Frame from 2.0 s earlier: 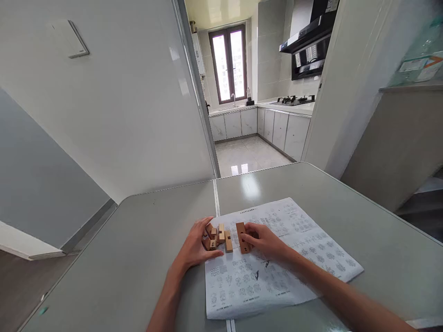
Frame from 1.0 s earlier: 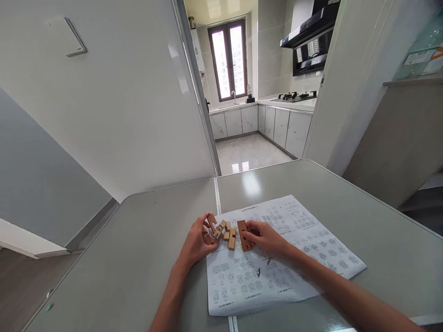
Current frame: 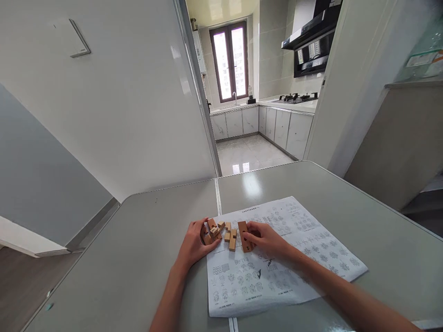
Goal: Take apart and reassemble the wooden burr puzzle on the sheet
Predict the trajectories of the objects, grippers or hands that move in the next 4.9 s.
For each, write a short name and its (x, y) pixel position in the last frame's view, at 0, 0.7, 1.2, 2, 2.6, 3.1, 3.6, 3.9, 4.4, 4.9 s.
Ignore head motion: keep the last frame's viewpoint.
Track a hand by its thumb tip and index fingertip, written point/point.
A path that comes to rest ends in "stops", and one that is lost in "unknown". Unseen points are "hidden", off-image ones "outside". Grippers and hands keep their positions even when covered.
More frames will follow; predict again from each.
dark flat slotted wooden plank: (245, 236) (245, 235) (246, 233) (245, 234) (246, 234) (246, 234) (247, 232) (247, 231) (253, 224) (246, 225)
dark flat notched wooden plank: (208, 236) (204, 229) (222, 235) (226, 238) (226, 238) (225, 237) (210, 223) (217, 227) (231, 228) (238, 228)
dark flat slotted wooden plank: (213, 226) (210, 224) (228, 229) (235, 234) stops
left hand: (218, 240)/(211, 219) (213, 234)/(207, 213) (232, 242)/(225, 215) (238, 247)/(231, 218) (239, 248)/(230, 219) (234, 254)/(227, 220) (204, 215)/(219, 211) (219, 218)/(226, 223) (228, 225)/(231, 234) (233, 227)/(234, 234)
right hand: (242, 233)/(241, 235) (243, 233)/(241, 235) (244, 230)/(241, 232) (244, 231)/(242, 233) (245, 227)/(248, 236) (244, 226)/(247, 235) (246, 225)/(246, 233) (246, 224)/(247, 232) (253, 215)/(254, 225) (251, 220)/(238, 220)

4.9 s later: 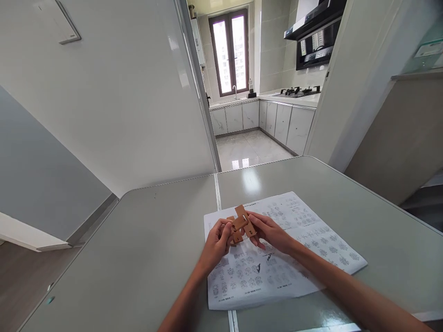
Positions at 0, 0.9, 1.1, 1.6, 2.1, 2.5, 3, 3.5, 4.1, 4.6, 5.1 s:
dark flat slotted wooden plank: (245, 220) (245, 217) (245, 217) (243, 218) (238, 227) (239, 229) (238, 230) (239, 230) (222, 217) stops
dark flat notched wooden plank: (237, 224) (240, 225) (240, 226) (240, 227) (232, 224) (231, 225) (231, 225) (231, 225) (223, 214) stops
left hand: (233, 223)/(233, 229) (234, 228)/(236, 231) (235, 229)/(236, 231) (235, 230)/(235, 235) (237, 231)/(237, 234) (240, 232)/(239, 233) (241, 231)/(240, 232) (241, 230)/(240, 230) (222, 218)/(221, 225) stops
right hand: (250, 216)/(238, 216) (249, 226)/(241, 211) (249, 228)/(240, 212) (249, 229)/(239, 212) (245, 234)/(234, 216) (244, 234)/(233, 217) (244, 235)/(233, 218) (244, 234)/(233, 218) (243, 236)/(238, 220) (241, 245)/(236, 232) (241, 247)/(240, 234)

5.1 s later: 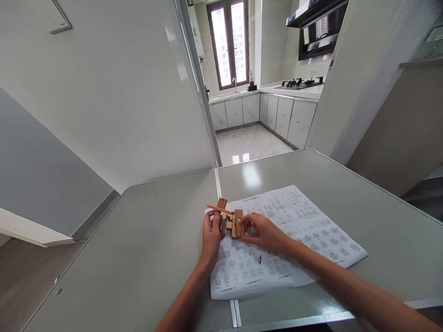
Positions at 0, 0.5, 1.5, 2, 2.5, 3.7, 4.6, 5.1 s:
dark flat slotted wooden plank: (220, 209) (220, 209) (226, 211) (226, 211) (226, 210) (243, 218) (242, 214) (270, 186)
dark flat notched wooden plank: (221, 206) (221, 206) (229, 208) (230, 209) (230, 208) (241, 211) (237, 215) (268, 186)
dark flat slotted wooden plank: (239, 223) (245, 210) (241, 216) (238, 217) (238, 218) (234, 214) (240, 213) (270, 186)
left hand: (219, 211)/(220, 218) (219, 210)/(220, 217) (227, 213)/(227, 222) (227, 213)/(229, 220) (227, 213)/(229, 221) (239, 224)/(240, 222) (231, 216)/(231, 231) (231, 216)/(228, 227)
right hand: (242, 240)/(241, 227) (244, 222)/(246, 213) (247, 224)/(243, 218) (247, 224)/(242, 218) (247, 223)/(242, 216) (249, 217)/(248, 218) (248, 220)/(240, 218) (270, 192)/(270, 189)

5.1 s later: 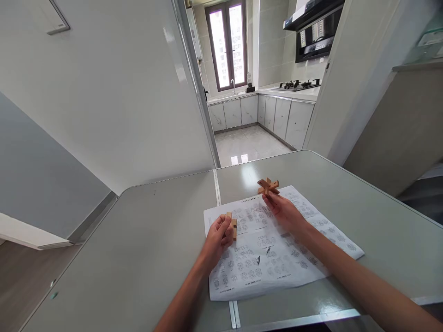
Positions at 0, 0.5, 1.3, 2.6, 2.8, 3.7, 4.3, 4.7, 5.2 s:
dark flat slotted wooden plank: (269, 187) (284, 187) stops
dark flat notched wooden plank: (267, 187) (283, 187) stops
dark flat slotted wooden plank: (269, 186) (283, 185) stops
light notched wooden block: (235, 230) (235, 230) (235, 230) (241, 226) (242, 223) (243, 224) (246, 240) (243, 231) (247, 215)
light notched wooden block: hidden hidden (221, 225) (229, 224) (229, 224) (228, 220) (238, 221) (238, 216) (226, 217)
left hand: (230, 216)/(227, 227) (229, 217)/(227, 225) (212, 212)/(215, 221) (234, 239)/(229, 211) (234, 237)/(228, 210) (232, 232)/(225, 207) (239, 236)/(237, 213) (239, 229)/(242, 226) (227, 215)/(234, 212)
right hand: (268, 193)/(268, 189) (281, 189)/(284, 187) (279, 188)/(281, 190) (244, 239)/(239, 215) (244, 235)/(242, 210) (245, 239)/(238, 214) (253, 255)/(233, 232) (248, 238)/(236, 224) (248, 219)/(243, 208)

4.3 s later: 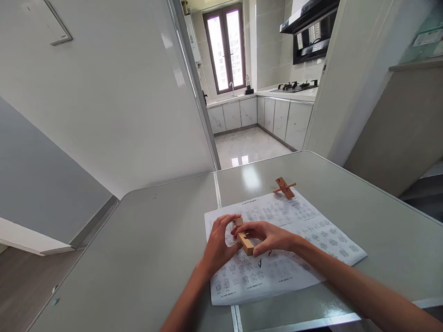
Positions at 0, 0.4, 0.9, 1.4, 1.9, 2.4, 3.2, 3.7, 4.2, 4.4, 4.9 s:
light notched wooden block: (246, 243) (243, 234) (247, 218) (245, 216) (243, 222) (239, 225) (238, 226) (231, 218) (222, 215) stops
light notched wooden block: (239, 224) (239, 218) (227, 220) (232, 220) (236, 224) (239, 224) (242, 233) (232, 223) (223, 218) (224, 218) (226, 220)
light notched wooden block: (233, 226) (233, 226) (233, 226) (233, 226) (233, 226) (233, 226) (233, 226) (233, 226) (233, 226) (237, 229) (242, 224)
left hand: (240, 239)/(237, 216) (239, 232)/(242, 229) (228, 218)/(234, 215) (238, 225)/(238, 217) (245, 233)/(240, 214) (248, 237)/(240, 218) (252, 246)/(241, 218) (243, 230)/(230, 216) (232, 221)/(223, 212) (233, 222)/(223, 213) (237, 225)/(223, 213)
right hand: (254, 258)/(234, 235) (249, 241)/(237, 227) (248, 222)/(244, 210) (249, 224)/(239, 204) (248, 226)/(240, 219) (246, 227)/(251, 227) (246, 224)/(255, 229) (247, 218)/(251, 227) (244, 242)/(233, 226) (244, 242)/(236, 233) (244, 236)/(239, 213)

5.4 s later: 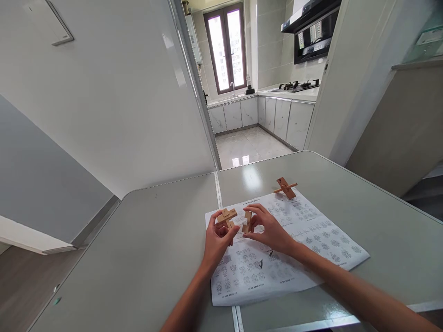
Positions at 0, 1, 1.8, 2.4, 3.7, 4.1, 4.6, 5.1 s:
light notched wooden block: (227, 216) (234, 220) (237, 224) (238, 224) (272, 195) (275, 195) (274, 194) (272, 198)
light notched wooden block: (228, 219) (236, 225) (241, 225) (239, 227) (271, 196) (274, 196) (273, 195) (272, 198)
light notched wooden block: (247, 222) (243, 225) (243, 230) (240, 228) (273, 196) (275, 196) (274, 195) (273, 199)
left hand: (239, 225)/(226, 214) (246, 233)/(232, 215) (249, 238)/(238, 217) (250, 239)/(238, 216) (237, 223)/(230, 215) (236, 223)/(229, 215) (234, 222)/(229, 216) (230, 221)/(229, 220)
right hand: (244, 235)/(243, 213) (247, 227)/(243, 223) (247, 232)/(242, 229) (248, 224)/(244, 223) (268, 199)/(271, 200) (270, 197)/(273, 199) (270, 195)/(272, 199) (251, 211)/(254, 217)

